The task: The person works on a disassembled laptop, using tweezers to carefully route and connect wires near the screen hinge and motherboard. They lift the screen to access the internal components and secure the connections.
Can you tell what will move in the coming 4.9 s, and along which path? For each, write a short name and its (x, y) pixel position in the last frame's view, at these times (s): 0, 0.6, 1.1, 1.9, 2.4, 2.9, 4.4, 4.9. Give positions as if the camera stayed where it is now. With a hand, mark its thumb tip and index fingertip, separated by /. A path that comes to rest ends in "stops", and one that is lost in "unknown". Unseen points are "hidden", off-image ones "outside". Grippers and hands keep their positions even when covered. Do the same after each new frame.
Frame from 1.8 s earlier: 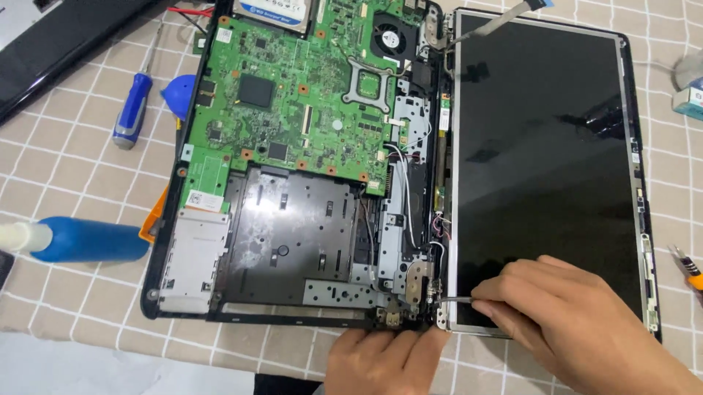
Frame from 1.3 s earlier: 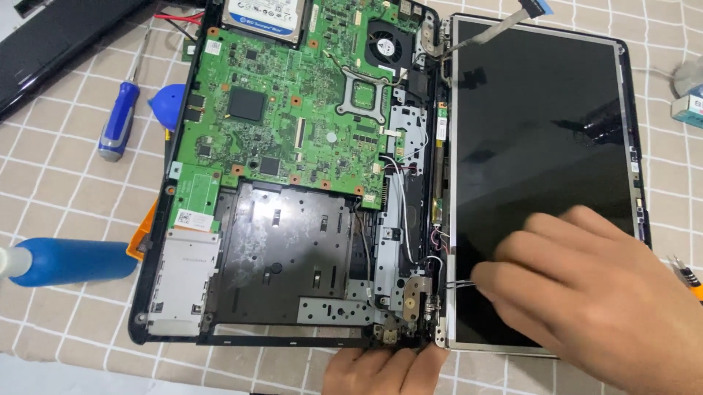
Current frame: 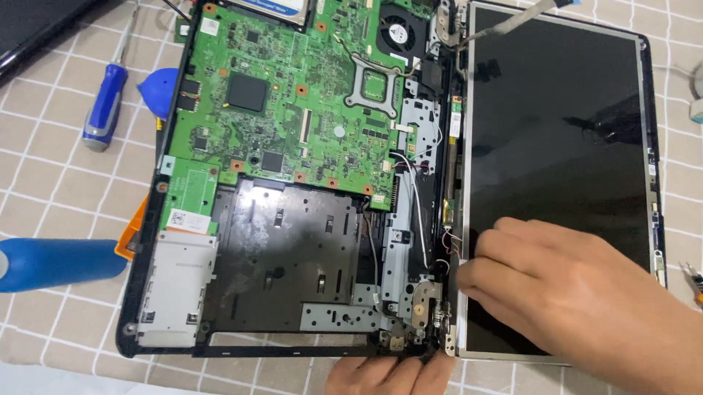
metal tweezers: (458, 292) (478, 276) (467, 273) (454, 272) (457, 271) (458, 278) (472, 293) (468, 291)
left hand: (432, 361)/(435, 377) (454, 374)/(443, 365) (457, 371)/(444, 369) (436, 364)/(437, 377) (441, 361)/(439, 370) (440, 369)/(440, 373) (455, 382)/(447, 367) (443, 374)/(442, 372)
right hand: (468, 295)/(470, 284) (478, 286)/(473, 288) (474, 274)/(481, 276) (462, 282)/(466, 285) (464, 282)/(472, 287) (467, 286)/(464, 285) (480, 299)/(483, 289) (477, 293)/(483, 286)

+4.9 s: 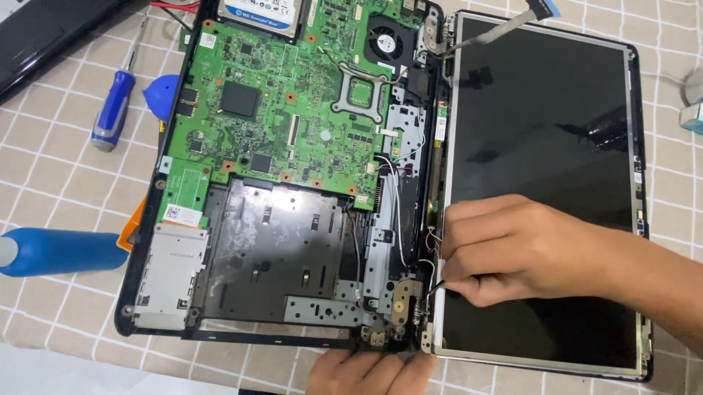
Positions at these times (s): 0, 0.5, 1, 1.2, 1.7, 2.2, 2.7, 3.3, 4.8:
metal tweezers: (438, 286) (433, 289) (435, 287) (442, 248) (658, 363) (685, 387) (660, 386) outside (459, 278)
left hand: (420, 369)/(421, 367) (432, 374)/(431, 362) (416, 365)/(426, 376) (415, 369)/(417, 386) (404, 374)/(417, 383) (400, 381)/(428, 394) (416, 386)/(433, 391) (434, 394)/outside (399, 259)/(398, 261)
right hand: (445, 288)/(453, 281) (441, 290)/(448, 288) (444, 292)/(437, 279) (455, 260)/(439, 266) (580, 384)/(653, 353) (614, 382)/(671, 361) (598, 378)/(659, 391) (491, 379)/outside (473, 288)/(466, 273)

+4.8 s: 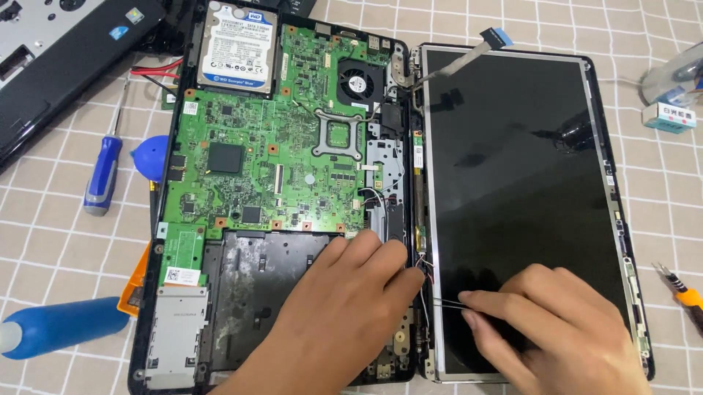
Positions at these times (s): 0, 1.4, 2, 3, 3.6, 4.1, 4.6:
metal tweezers: (457, 305) (448, 316) (447, 314) (451, 324) (450, 318) (444, 307) (442, 306)
left hand: (398, 291)/(397, 293) (412, 247)/(405, 286) (400, 269)/(406, 286) (397, 252)/(392, 280) (399, 255)/(403, 280) (404, 259)/(400, 287) (403, 290)/(405, 272)
right hand: (471, 314)/(463, 299) (462, 324)/(464, 314) (461, 314)/(470, 321) (461, 325)/(463, 330) (462, 324)/(467, 327) (458, 312)/(470, 330) (457, 308)/(463, 322)

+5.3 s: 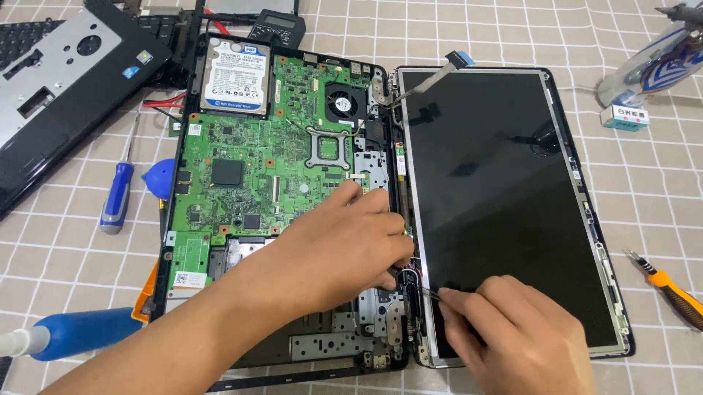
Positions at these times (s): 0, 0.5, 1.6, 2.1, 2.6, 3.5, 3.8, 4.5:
metal tweezers: (433, 295) (445, 297) (447, 301) (444, 301) (448, 292) (464, 288) (562, 260) (657, 345)
left hand: (387, 289)/(383, 268) (398, 296)/(379, 283) (403, 284)/(391, 287) (390, 265)/(387, 284) (408, 258)/(395, 285) (393, 280)/(402, 287) (390, 315)/(417, 261) (187, 270)/(160, 206)
right hand: (447, 297)/(451, 299) (456, 306)/(458, 299) (458, 311)/(455, 301) (455, 311)/(453, 301) (462, 303)/(459, 294) (473, 297)/(470, 287) (576, 272)/(574, 294) (605, 327)/(637, 322)

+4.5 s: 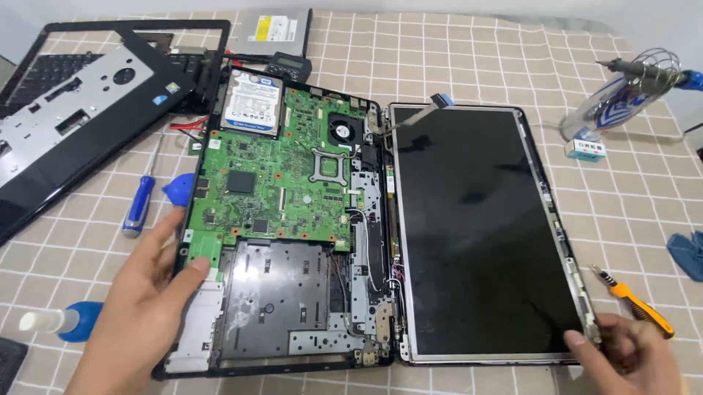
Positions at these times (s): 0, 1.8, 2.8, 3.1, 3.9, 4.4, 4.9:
open disassembled laptop: (379, 225) (409, 241) (447, 236) (439, 247) (412, 244) (409, 247) (398, 246)
metal tweezers: (615, 349) hidden hidden hidden (695, 31) (546, 244) (551, 240)
right hand: (570, 333)/(599, 329) (623, 50)/(577, 35) outside/(689, 84) outside (636, 82)/(661, 68) (495, 282)/(546, 278) (502, 275)/(549, 277)

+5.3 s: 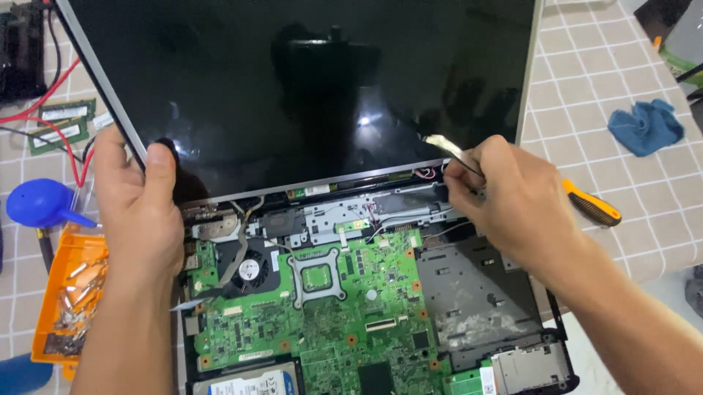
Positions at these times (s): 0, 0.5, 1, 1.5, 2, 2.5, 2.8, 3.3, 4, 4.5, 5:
metal tweezers: (456, 154) (483, 178) (458, 229) (407, 193) (393, 199) (373, 190) (376, 204) (400, 205) (384, 193) (404, 230) (441, 236)
right hand: (452, 180)/(477, 173) (455, 181)/(496, 185) (445, 231)/(484, 230) (408, 202)/(431, 196) (390, 195)/(430, 205) (384, 190)/(399, 197) (375, 209)/(413, 208) (396, 215)/(434, 210) (395, 222)/(425, 213) (401, 246)/(439, 249) (447, 245)/(466, 255)

